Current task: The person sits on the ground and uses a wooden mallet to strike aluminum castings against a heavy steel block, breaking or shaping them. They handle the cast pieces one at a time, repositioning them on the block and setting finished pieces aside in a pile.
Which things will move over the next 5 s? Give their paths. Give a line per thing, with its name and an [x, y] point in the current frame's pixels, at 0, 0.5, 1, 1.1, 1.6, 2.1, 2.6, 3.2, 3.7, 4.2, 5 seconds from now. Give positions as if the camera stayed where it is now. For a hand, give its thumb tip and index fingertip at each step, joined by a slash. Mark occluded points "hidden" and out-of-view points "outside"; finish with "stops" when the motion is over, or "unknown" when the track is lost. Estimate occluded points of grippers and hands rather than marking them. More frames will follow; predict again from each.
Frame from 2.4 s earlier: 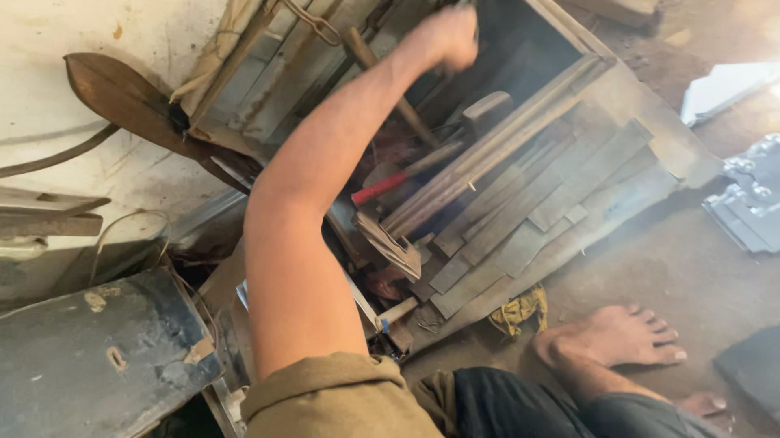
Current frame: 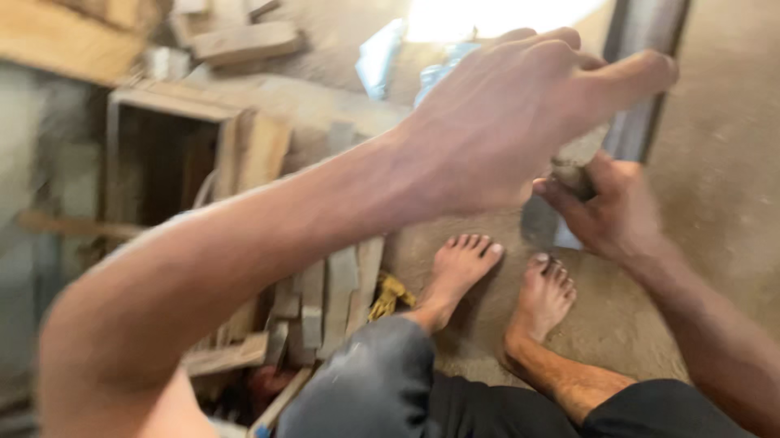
wooden mallet: [579, 148] [671, 174] outside [747, 122] [715, 215] [673, 220] [671, 227] [676, 231] [692, 239] [688, 236] [769, 219]
left hand: [543, 121]/[659, 67] [523, 42]/[527, 40] [450, 63]/[459, 62] [462, 80]/[471, 78] [502, 118]/[509, 115] [434, 76]/[418, 61] [449, 105]/[427, 79] [420, 57]/[416, 50] [447, 28]/outside [490, 190]/[487, 173] [541, 134]/[517, 105]
right hand: [537, 189]/[566, 159] [636, 232]/[628, 236] [654, 162]/[648, 165] [664, 206]/[646, 214] [649, 278]/[635, 288] [647, 291]/[660, 297] [648, 291]/[646, 303] [649, 298]/[649, 308] [640, 294]/[656, 314] [636, 294]/[656, 307] [669, 285]/[674, 291]

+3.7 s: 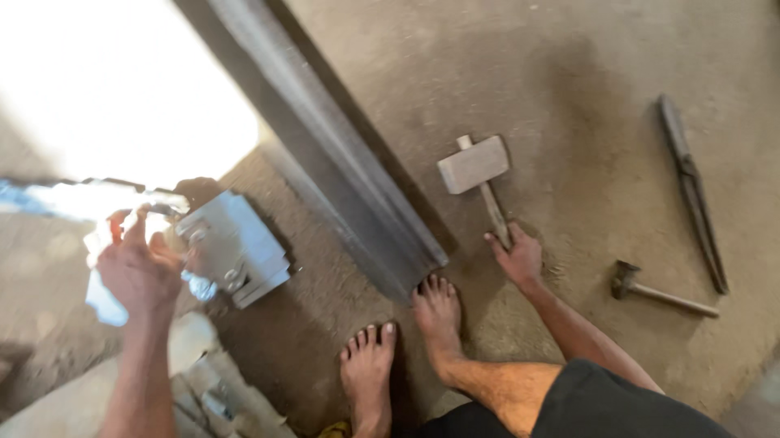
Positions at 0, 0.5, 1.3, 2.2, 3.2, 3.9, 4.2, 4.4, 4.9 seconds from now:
wooden mallet: [475, 173] [472, 171] [488, 153] [389, 138] [470, 129] [443, 151] [410, 178] [413, 181] [441, 171]
curved shiny metal piece: hidden hidden [326, 182] [330, 179] [332, 179] [328, 251] [326, 305] stops
left hand: [138, 231]/[113, 204] [323, 281]/[310, 268] [312, 218]/[275, 211] [331, 193]/[310, 178] [331, 197]/[312, 182] [324, 273]/[303, 254] [307, 312]/[303, 286] [174, 236]/[171, 215] [219, 210]/[200, 207]
right hand: [487, 234]/[507, 235] [485, 235]/[503, 229] [487, 239]/[494, 237] [433, 234]/[445, 235] [441, 222]/[462, 231] [473, 244]/[476, 259] [456, 250]/[459, 257] [454, 255]/[454, 261] [459, 252]/[469, 265]

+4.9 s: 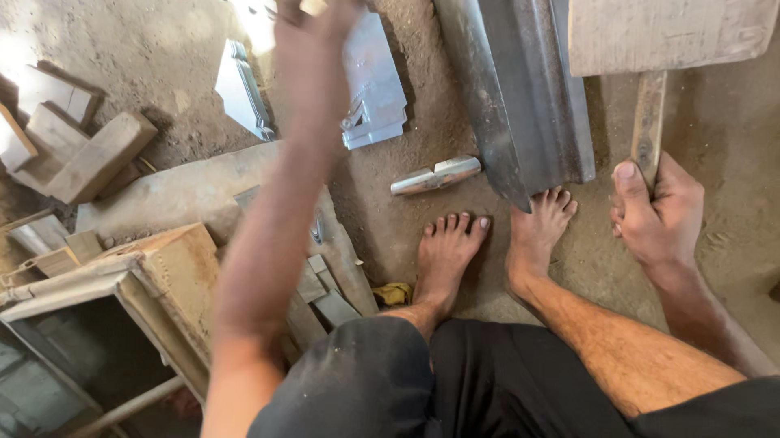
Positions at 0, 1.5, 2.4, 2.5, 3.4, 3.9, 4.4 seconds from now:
wooden mallet: [664, 43] [679, 9] [642, 31] [643, 36] [628, 15] outside outside
curved shiny metal piece: hidden [506, 33] [491, 48] [486, 65] [427, 150] stops
curved shiny metal piece: hidden hidden hidden hidden hidden [244, 14] [505, 35]
left hand: [353, 20]/[332, 11] [475, 66]/[460, 29] [470, 82]/[454, 55] [456, 107]/[442, 78] unknown
right hand: [624, 168]/[625, 189] [618, 143]/[635, 149] [615, 138]/[622, 167] [639, 147]/[633, 177] [633, 123]/[628, 139] [634, 100]/[640, 122] [654, 133]/[650, 145]

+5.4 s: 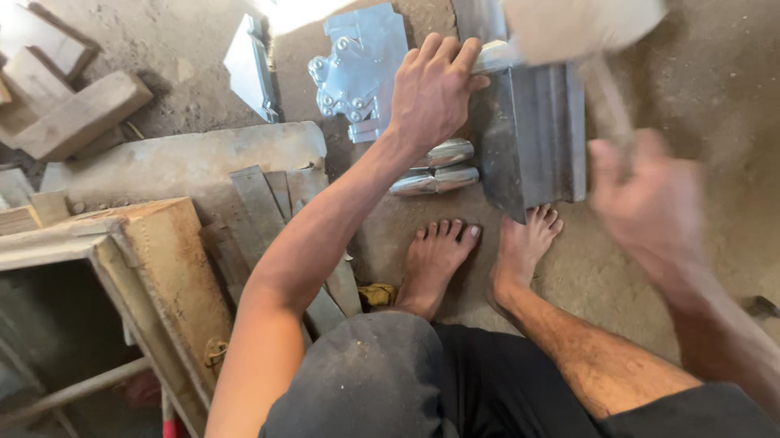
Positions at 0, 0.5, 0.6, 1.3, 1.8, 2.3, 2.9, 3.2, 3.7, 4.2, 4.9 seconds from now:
wooden mallet: [583, 30] [632, 80] [619, 17] [662, 72] [651, 75] [641, 79] [691, 41] [659, 40] [675, 62] [570, 41] [629, 19]
curved shiny metal piece: [494, 56] [497, 56] [510, 50] [438, 111] [427, 131] stops
long curved shiny metal piece: hidden hidden hidden hidden hidden hidden outside [508, 44] [517, 45] [498, 54] [520, 48]
left hand: [484, 77]/[473, 44] [484, 77]/[475, 43] [482, 76]/[473, 41] [418, 129]/[412, 98] [274, 11]/outside [258, 1]/[245, 3] [404, 36]/[409, 44] [486, 62]/[476, 33] [486, 83]/[476, 48] stops
right hand: [597, 159]/[622, 165] [607, 164]/[624, 173] [607, 149]/[633, 163] [651, 160]/[645, 177] [641, 159]/[623, 180] [643, 165]/[634, 197] [641, 165]/[648, 178] [644, 179]/[647, 183] [631, 176]/[639, 191] [618, 152]/[631, 171] [629, 133]/[646, 158]

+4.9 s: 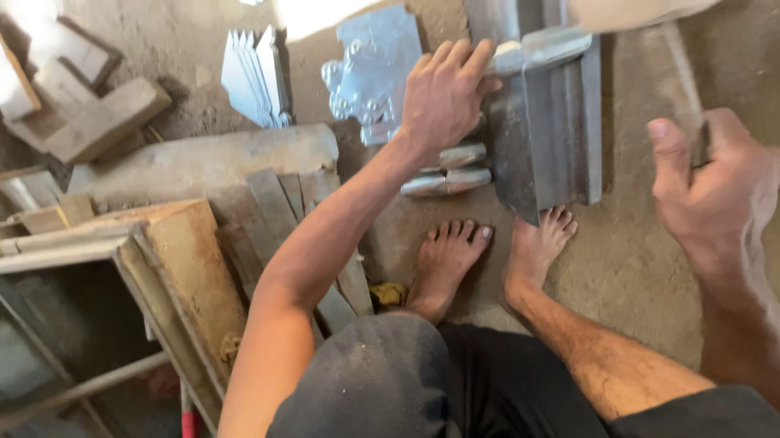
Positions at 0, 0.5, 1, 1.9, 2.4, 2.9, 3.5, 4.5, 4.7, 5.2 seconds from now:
wooden mallet: [646, 15] [659, 84] [644, 85] [663, 32] [611, 9] [727, 103] [661, 69] [650, 87] [673, 97] [683, 30]
long curved shiny metal piece: [524, 52] [421, 90] [399, 86] stops
long curved shiny metal piece: hidden hidden hidden [520, 43] [514, 37] [525, 35] [517, 41] [406, 48] stops
long curved shiny metal piece: hidden hidden hidden hidden hidden hidden hidden hidden outside [520, 15]
left hand: [498, 80]/[490, 45] [407, 119]/[401, 85] [442, 198]/[443, 176] [481, 68]/[484, 57] [492, 76]/[477, 44] [493, 72]/[484, 40] [494, 73]/[484, 40] unknown
right hand: [646, 133]/[664, 158] [649, 179]/[657, 183] [644, 173]/[656, 164] [638, 157]/[643, 174] [615, 148]/[639, 165] [659, 162]/[659, 176] [619, 138]/[646, 148] [651, 170]/[645, 172] [654, 188]/[668, 191] [646, 156]/[656, 180]

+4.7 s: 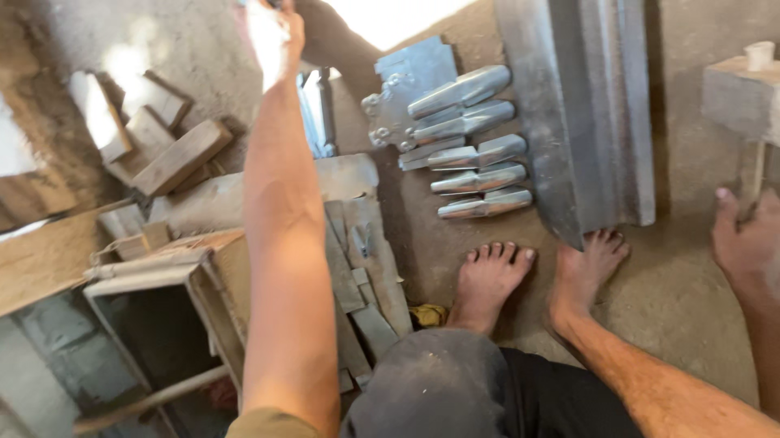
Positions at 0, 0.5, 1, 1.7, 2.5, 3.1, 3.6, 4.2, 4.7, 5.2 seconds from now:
wooden mallet: [746, 103] [748, 40] [610, 23] [618, 12] [754, 72] [775, 137] outside stops
heavy steel rail block: [583, 116] [583, 116] [583, 116] [583, 116] [583, 116] [583, 116] [583, 116] [578, 116] [609, 123] [669, 111]
long curved shiny metal piece: [266, 18] [561, 34] [536, 43] [555, 38] [553, 40] [452, 53] [450, 60] stops
left hand: [278, 9]/[261, 11] [497, 30]/[514, 45] [533, 62]/[518, 27] [526, 63]/[516, 27] [526, 67]/[517, 31] [437, 70]/[428, 44] [571, 251]/[582, 263] [556, 219]/[570, 221] [598, 255]/[610, 248] [654, 243]/[650, 227]
right hand: [726, 202]/[745, 206] [710, 173]/[724, 199] [658, 132]/[685, 149] [655, 129]/[687, 140] [656, 125]/[686, 138] [757, 223]/outside [630, 211]/[704, 150] [555, 204]/[626, 131] [629, 210]/[670, 123] [708, 149]/[705, 174]

